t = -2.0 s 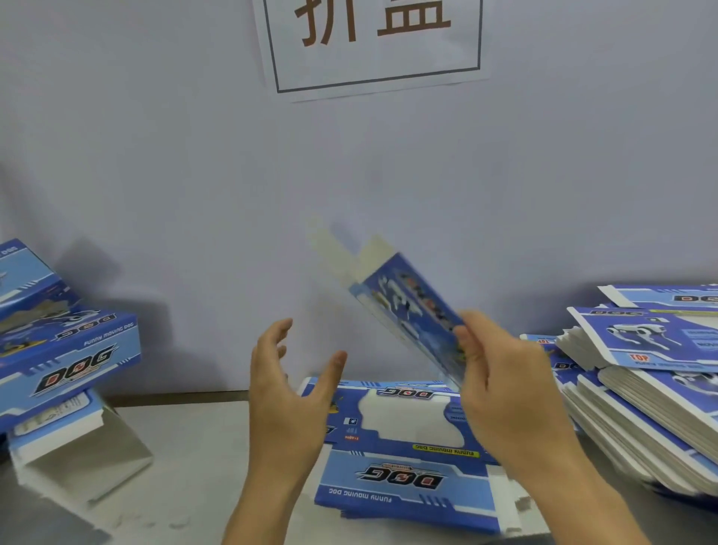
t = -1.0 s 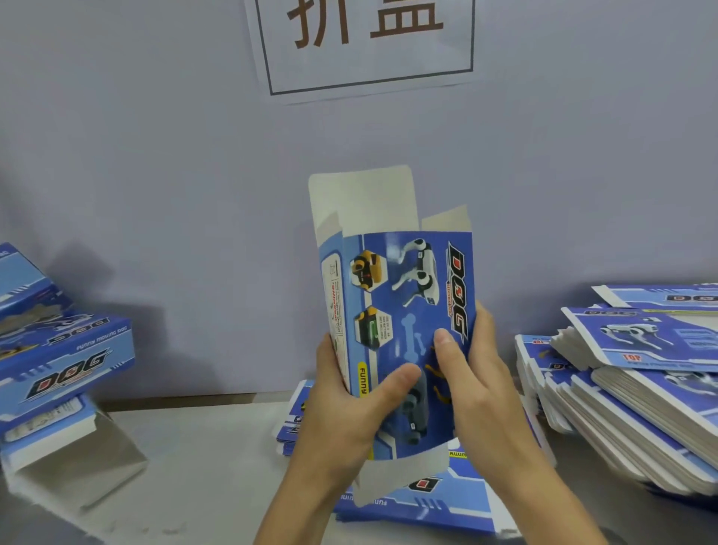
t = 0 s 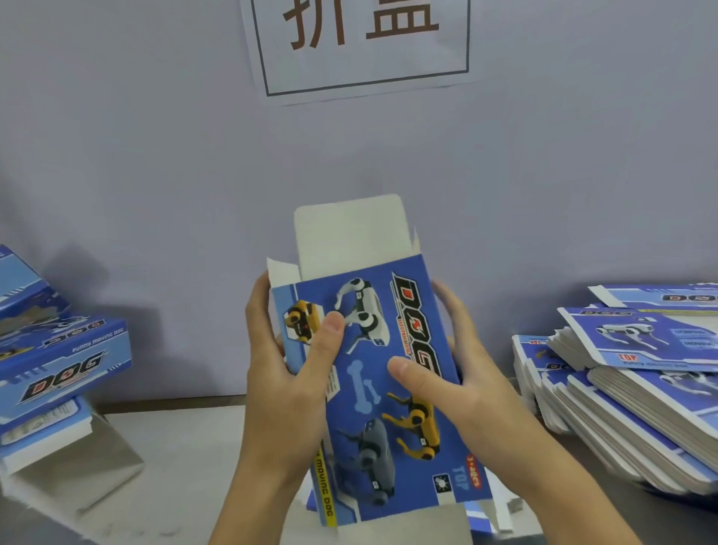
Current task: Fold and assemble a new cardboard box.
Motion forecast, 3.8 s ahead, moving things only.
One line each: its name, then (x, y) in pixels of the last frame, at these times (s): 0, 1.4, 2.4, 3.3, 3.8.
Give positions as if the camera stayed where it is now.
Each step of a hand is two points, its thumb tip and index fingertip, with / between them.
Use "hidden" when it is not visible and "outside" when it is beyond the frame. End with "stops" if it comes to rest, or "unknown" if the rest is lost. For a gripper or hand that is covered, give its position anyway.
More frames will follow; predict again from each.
blue robot dog cardboard box: (381, 388) (422, 416) (423, 418) (442, 355) (446, 433)
left hand: (335, 321)/(288, 265) (352, 279)/(340, 263) (344, 291)/(355, 276) (375, 285)/(356, 218) (373, 293)/(360, 329)
right hand: (390, 362)/(429, 269) (476, 272)/(463, 246) (479, 280)/(429, 295) (585, 213)/(531, 212) (443, 321)/(429, 373)

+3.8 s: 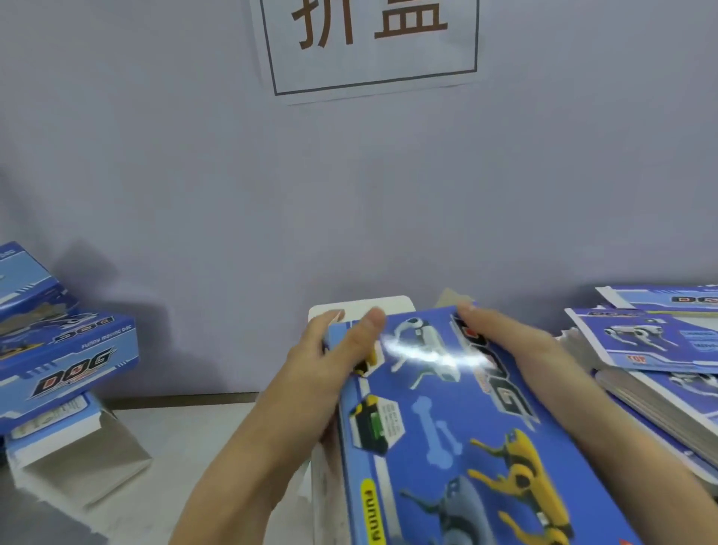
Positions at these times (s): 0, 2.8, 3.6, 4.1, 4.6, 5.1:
blue robot dog cardboard box: (454, 433) (483, 478) (480, 476) (444, 447) (425, 405) (423, 400)
left hand: (384, 292)/(368, 328) (376, 371)/(382, 377) (378, 369)/(380, 355) (418, 353)/(401, 353) (372, 278)/(350, 272) (386, 297)/(364, 272)
right hand: (450, 321)/(438, 373) (430, 377)/(423, 372) (441, 395)/(427, 369) unknown

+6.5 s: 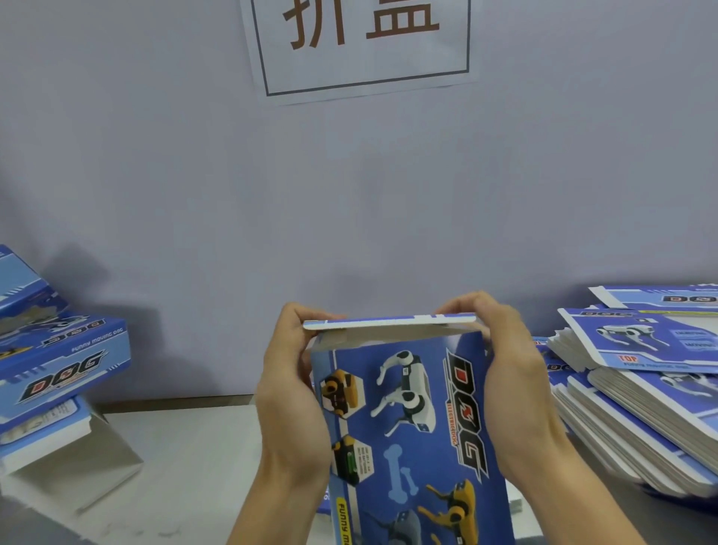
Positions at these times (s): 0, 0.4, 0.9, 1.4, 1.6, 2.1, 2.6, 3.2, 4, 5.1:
blue robot dog cardboard box: (412, 444) (413, 435) (413, 446) (408, 450) (409, 451) (400, 442) (306, 339) (404, 316) (367, 446) (388, 466)
left hand: (312, 322)/(344, 338) (341, 308)/(353, 310) (354, 321)/(359, 328) (372, 329)/(369, 315) (380, 344)/(379, 347) (378, 337)/(359, 295) (193, 322)/(198, 341) (351, 349)/(329, 344) (348, 373)/(339, 349) (324, 344)/(327, 399)
right hand: (475, 313)/(438, 334) (443, 302)/(422, 309) (435, 330)/(443, 333) (424, 338)/(427, 330) (446, 348)/(432, 352) (432, 328)/(423, 307) (345, 371)/(349, 415) (440, 325)/(490, 302) (400, 396)/(423, 323) (424, 342)/(392, 370)

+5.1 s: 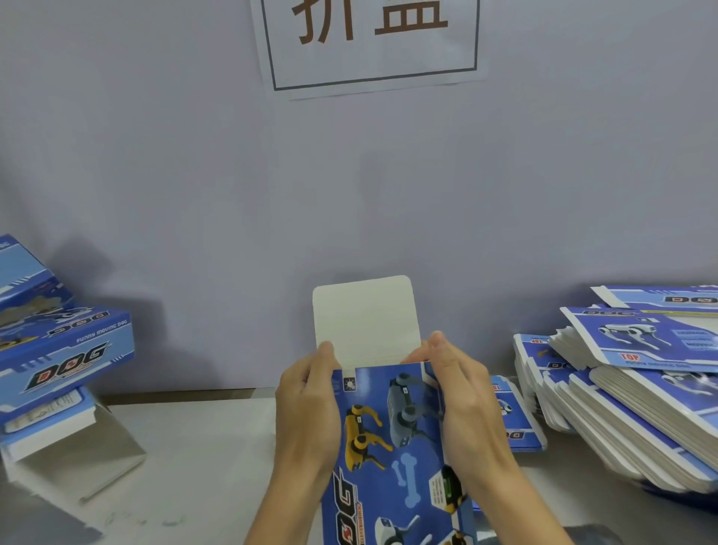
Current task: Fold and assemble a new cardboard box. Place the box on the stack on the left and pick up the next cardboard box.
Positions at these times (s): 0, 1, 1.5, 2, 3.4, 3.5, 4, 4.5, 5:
blue robot dog cardboard box: (393, 458) (395, 455) (400, 468) (404, 479) (400, 429) (333, 312) (20, 289) stops
blue robot dog cardboard box: (399, 477) (399, 477) (399, 477) (399, 477) (399, 477) (399, 477) (399, 477) (387, 474) (392, 333)
left hand: (330, 337)/(332, 391) (318, 342)/(350, 362) unknown
right hand: (429, 337)/(397, 365) (448, 353)/(407, 348) unknown

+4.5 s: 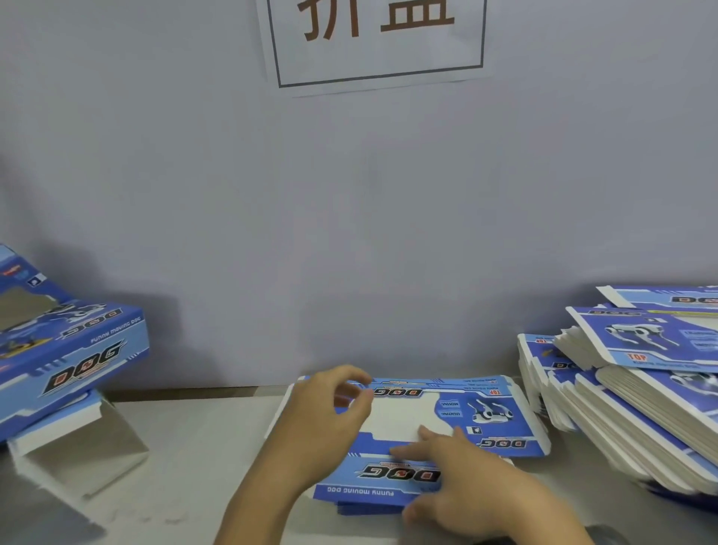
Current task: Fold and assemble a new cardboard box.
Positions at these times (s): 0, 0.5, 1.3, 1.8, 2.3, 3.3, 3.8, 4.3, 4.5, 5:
blue robot dog cardboard box: (395, 473) (399, 331) (407, 364) (420, 384) (414, 382) (430, 408) (404, 408) (412, 414) stops
left hand: (370, 379)/(376, 380) (290, 335)/(279, 322) (347, 320)/(338, 313) (426, 348)/(400, 304) (373, 335)/(357, 265) (337, 273)/(347, 248) (373, 290)/(334, 248) (343, 303)/(364, 309) (335, 307)/(330, 258) (335, 305)/(353, 298)
right hand: (397, 501)/(380, 442) (438, 344)/(421, 347) (467, 316)/(464, 322) (456, 321)/(437, 295) (466, 308)/(488, 229) (446, 307)/(480, 235) (439, 318)/(422, 299) (467, 299)/(424, 306) (457, 319)/(441, 286) (466, 326)/(440, 300)

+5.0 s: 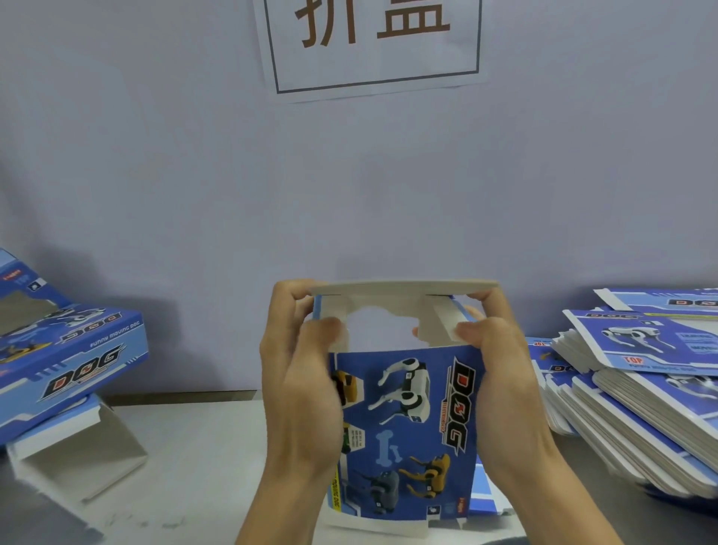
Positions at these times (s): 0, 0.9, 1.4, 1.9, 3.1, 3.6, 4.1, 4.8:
blue robot dog cardboard box: (404, 421) (433, 390) (415, 453) (453, 471) hidden (428, 432) (414, 425) (430, 443)
left hand: (330, 310)/(349, 303) (281, 286)/(326, 264) (337, 346)/(346, 341) (375, 379)/(385, 373) unknown
right hand: (461, 330)/(434, 304) (497, 273)/(516, 217) (424, 330)/(375, 368) (430, 368)/(419, 365) unknown

